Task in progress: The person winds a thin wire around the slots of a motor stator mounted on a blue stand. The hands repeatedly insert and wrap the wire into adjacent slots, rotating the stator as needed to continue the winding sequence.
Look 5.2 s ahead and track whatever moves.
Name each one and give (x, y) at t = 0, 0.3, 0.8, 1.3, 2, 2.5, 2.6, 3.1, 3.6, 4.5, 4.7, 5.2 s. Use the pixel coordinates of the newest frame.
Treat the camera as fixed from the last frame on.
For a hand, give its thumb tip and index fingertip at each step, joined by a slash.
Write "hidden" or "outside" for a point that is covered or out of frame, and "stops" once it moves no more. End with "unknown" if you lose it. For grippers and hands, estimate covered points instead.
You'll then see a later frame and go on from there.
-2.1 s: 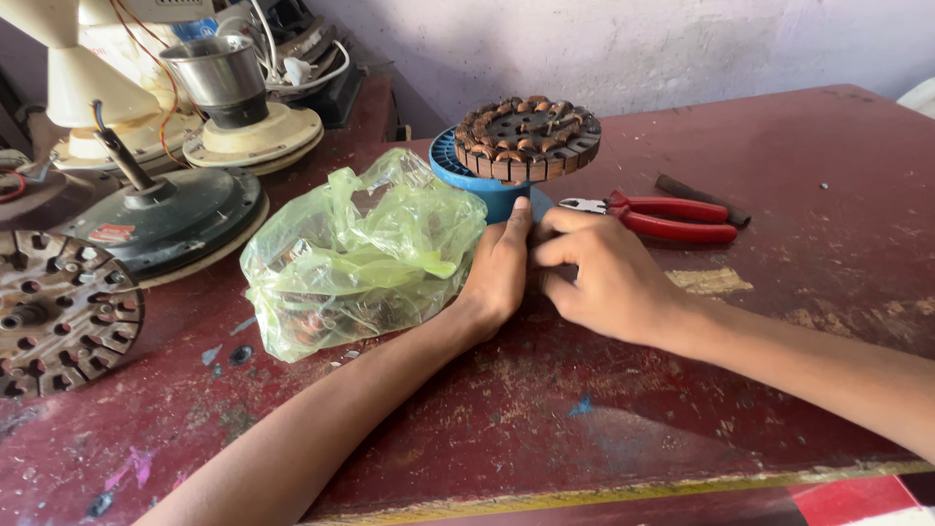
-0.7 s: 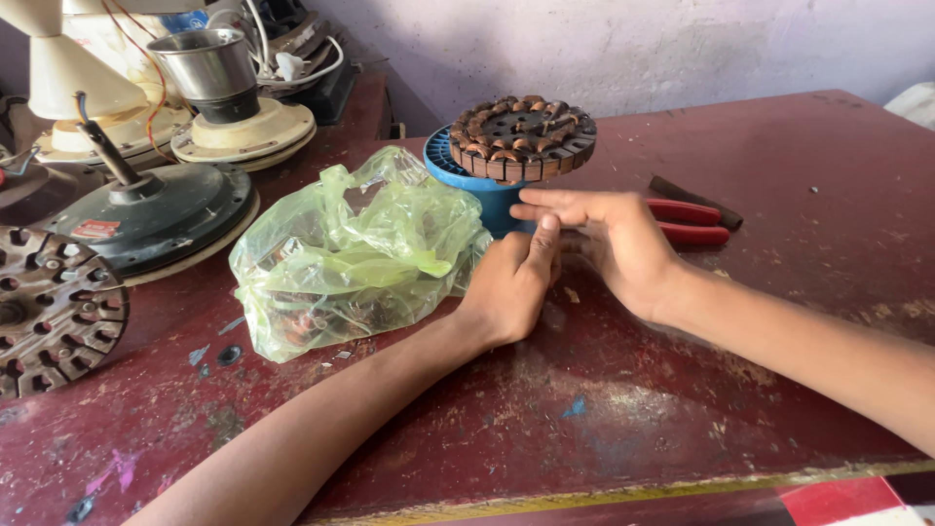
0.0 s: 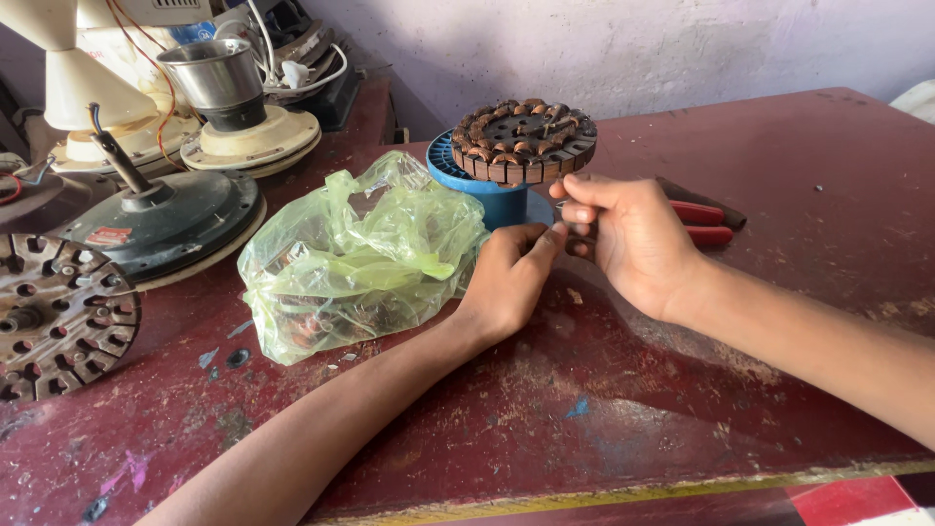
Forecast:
thin copper wire: (558, 209) (563, 202) (542, 215) (506, 227) (544, 227) (571, 226) (565, 226) (572, 226) (538, 215) (474, 202) (490, 219) (544, 194)
left hand: (559, 226)/(553, 262) (564, 228)/(550, 272) (556, 242)/(544, 279) (548, 262)/(560, 256) (565, 317)/(523, 310) (581, 317)/(533, 308) (577, 315)/(529, 306) (586, 301)/(534, 305) (554, 254)/(559, 273) (470, 199)/(491, 243) (468, 189)/(505, 225) (546, 212)/(539, 246)
right hand: (578, 180)/(565, 196) (586, 173)/(575, 182) (538, 212)/(519, 162) (516, 246)/(506, 231) (549, 182)/(539, 207) (570, 179)/(561, 193) (567, 185)/(556, 198) (571, 168)/(557, 178) (541, 193)/(518, 174) (518, 221)/(479, 195) (519, 235)/(506, 236) (565, 181)/(556, 188)

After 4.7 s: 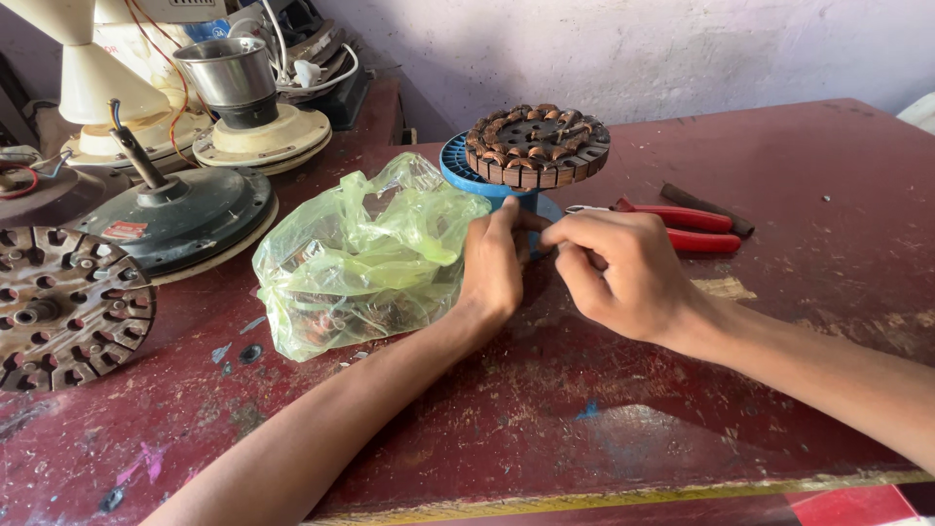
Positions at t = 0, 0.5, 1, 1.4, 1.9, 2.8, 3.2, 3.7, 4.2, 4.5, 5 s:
thin copper wire: (533, 229) (587, 207) (599, 217) (598, 220) (595, 208) (557, 211) (556, 212) (563, 229) (561, 208) (553, 220) (591, 216)
left hand: (510, 200)/(544, 235) (590, 224)/(579, 256) (614, 253)/(601, 280) (607, 251)/(594, 289) (596, 251)/(582, 296) (551, 183)/(559, 207) (552, 182)/(565, 203) (550, 199)/(552, 233) (579, 228)/(581, 248) (574, 243)/(574, 263) (613, 251)/(600, 279)
right hand: (566, 246)/(552, 246) (609, 195)/(598, 200) (601, 185)/(581, 196) (606, 188)/(586, 197) (613, 162)/(592, 163) (570, 243)/(569, 243) (576, 248)/(576, 251) (579, 250)/(585, 257) (570, 202)/(551, 202) (561, 215)/(547, 206) (598, 186)/(577, 195)

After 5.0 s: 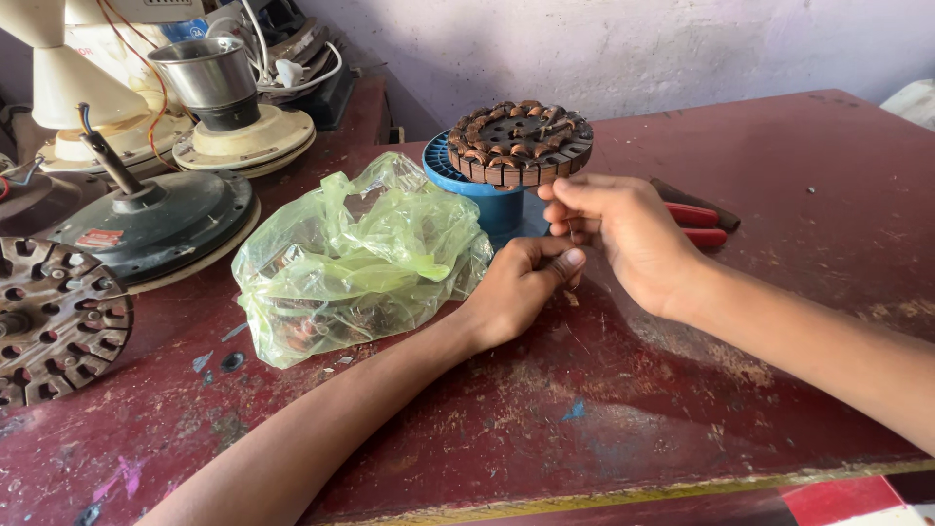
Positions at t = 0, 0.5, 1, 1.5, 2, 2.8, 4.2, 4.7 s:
thin copper wire: (560, 221) (565, 216) (568, 209) (533, 213) (530, 217) (546, 221) (515, 233) (536, 241)
left hand: (583, 256)/(572, 285) (586, 247)/(576, 276) (576, 247)/(567, 282) (526, 184)/(553, 209) (522, 185)/(536, 191) (569, 254)/(568, 248) (504, 219)/(516, 238) (528, 228)/(518, 233)
right hand: (565, 189)/(545, 199) (567, 186)/(551, 197) (581, 166)/(565, 171) (547, 248)/(539, 231) (549, 264)/(553, 259) (556, 207)/(536, 206) (530, 244)/(513, 257) (557, 285)/(555, 277)

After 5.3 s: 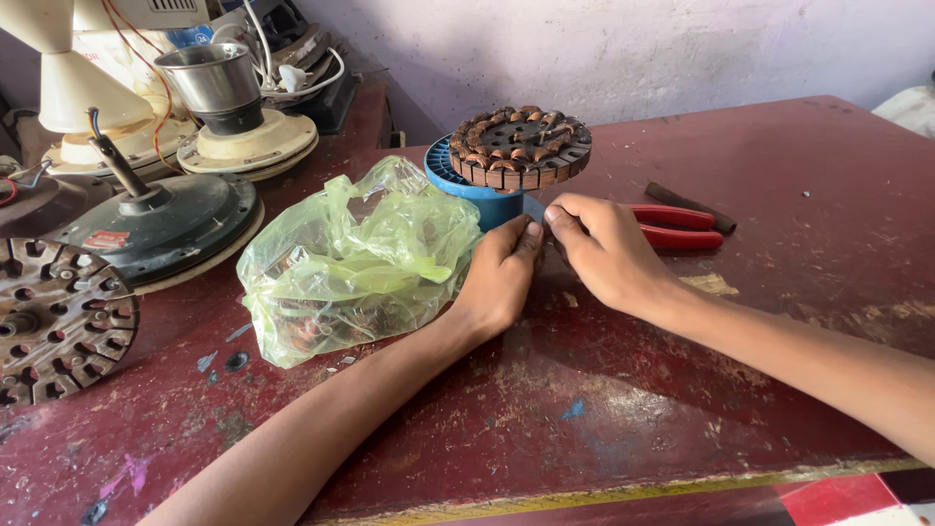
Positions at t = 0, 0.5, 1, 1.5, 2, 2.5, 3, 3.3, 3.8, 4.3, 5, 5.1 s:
thin copper wire: (542, 221) (521, 225) (507, 236) (515, 247) (522, 231) (502, 238) (521, 248) (514, 240) (523, 246) (527, 242) (514, 255) (515, 255)
left hand: (537, 226)/(541, 245) (519, 231)/(532, 257) (484, 198)/(517, 231) (506, 209)/(526, 239) (526, 225)/(532, 249) (482, 224)/(501, 223) (504, 207)/(530, 242) (503, 201)/(522, 226) (515, 211)/(529, 221) (519, 209)/(551, 221) (503, 198)/(538, 237) (506, 201)/(536, 247)
right hand: (548, 213)/(553, 231) (534, 223)/(524, 208) (520, 280)/(503, 261) (535, 260)/(525, 246) (529, 258)/(514, 217) (514, 276)/(504, 246) (540, 268)/(535, 259) (524, 274)/(519, 263) (534, 268)/(527, 261) (540, 262)/(532, 254) (525, 283)/(523, 273) (529, 276)/(526, 269)

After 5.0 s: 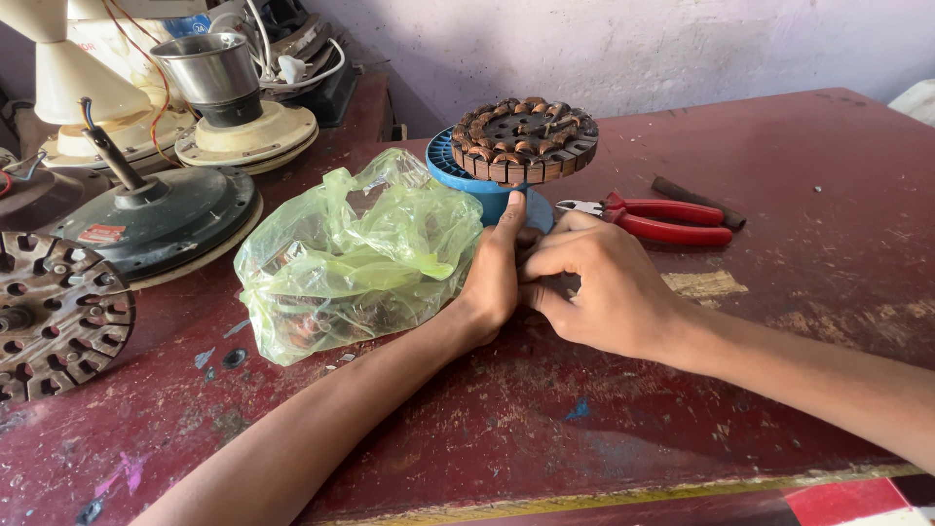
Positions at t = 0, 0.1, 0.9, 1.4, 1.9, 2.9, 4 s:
thin copper wire: (522, 263) (522, 263) (535, 220) (546, 215) (556, 213) (533, 223) (548, 247)
left hand: (509, 199)/(547, 242) (512, 202)/(545, 253) (544, 225)/(545, 274) (555, 241)/(559, 270) (558, 241)/(546, 281) (549, 252)/(548, 287) (579, 301)/(529, 308)
right hand: (534, 296)/(531, 284) (538, 288)/(535, 280) (550, 216)/(496, 214) (554, 193)/(534, 208) (569, 187)/(553, 198) (531, 223)/(509, 171) (533, 216)/(514, 215)

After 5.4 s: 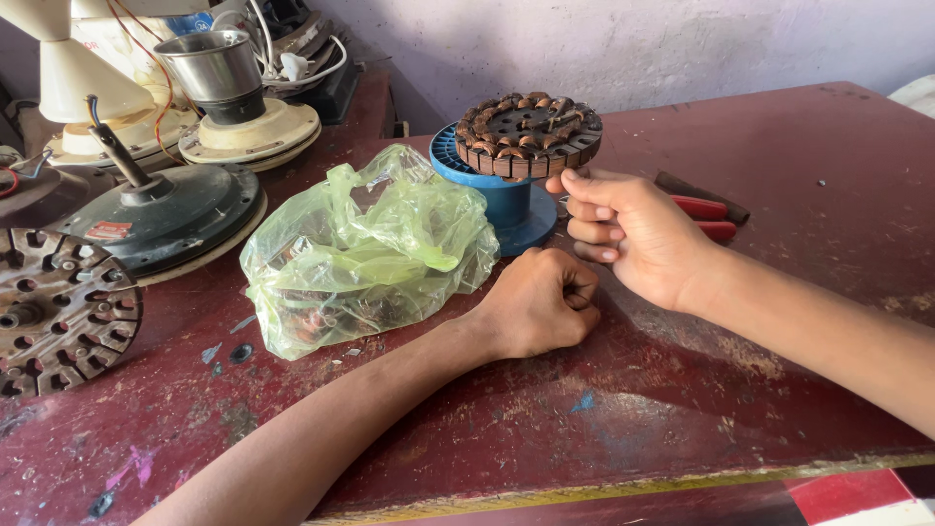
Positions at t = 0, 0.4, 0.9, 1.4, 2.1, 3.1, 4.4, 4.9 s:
thin copper wire: (571, 221) (578, 212) (551, 219) (532, 225) (528, 216) (519, 207) (542, 219) (558, 219)
left hand: (584, 312)/(547, 308) (596, 304)/(555, 301) (581, 316)/(542, 322) (571, 330)/(556, 324) (575, 312)/(565, 290) (504, 208)/(526, 225) (522, 197)/(535, 219) (547, 201)/(545, 233)
right hand: (569, 176)/(555, 195) (581, 163)/(567, 182) (553, 174)/(530, 169) (518, 225)/(504, 176) (535, 229)/(515, 188) (540, 224)/(528, 203) (553, 263)/(547, 255) (567, 263)/(564, 257)

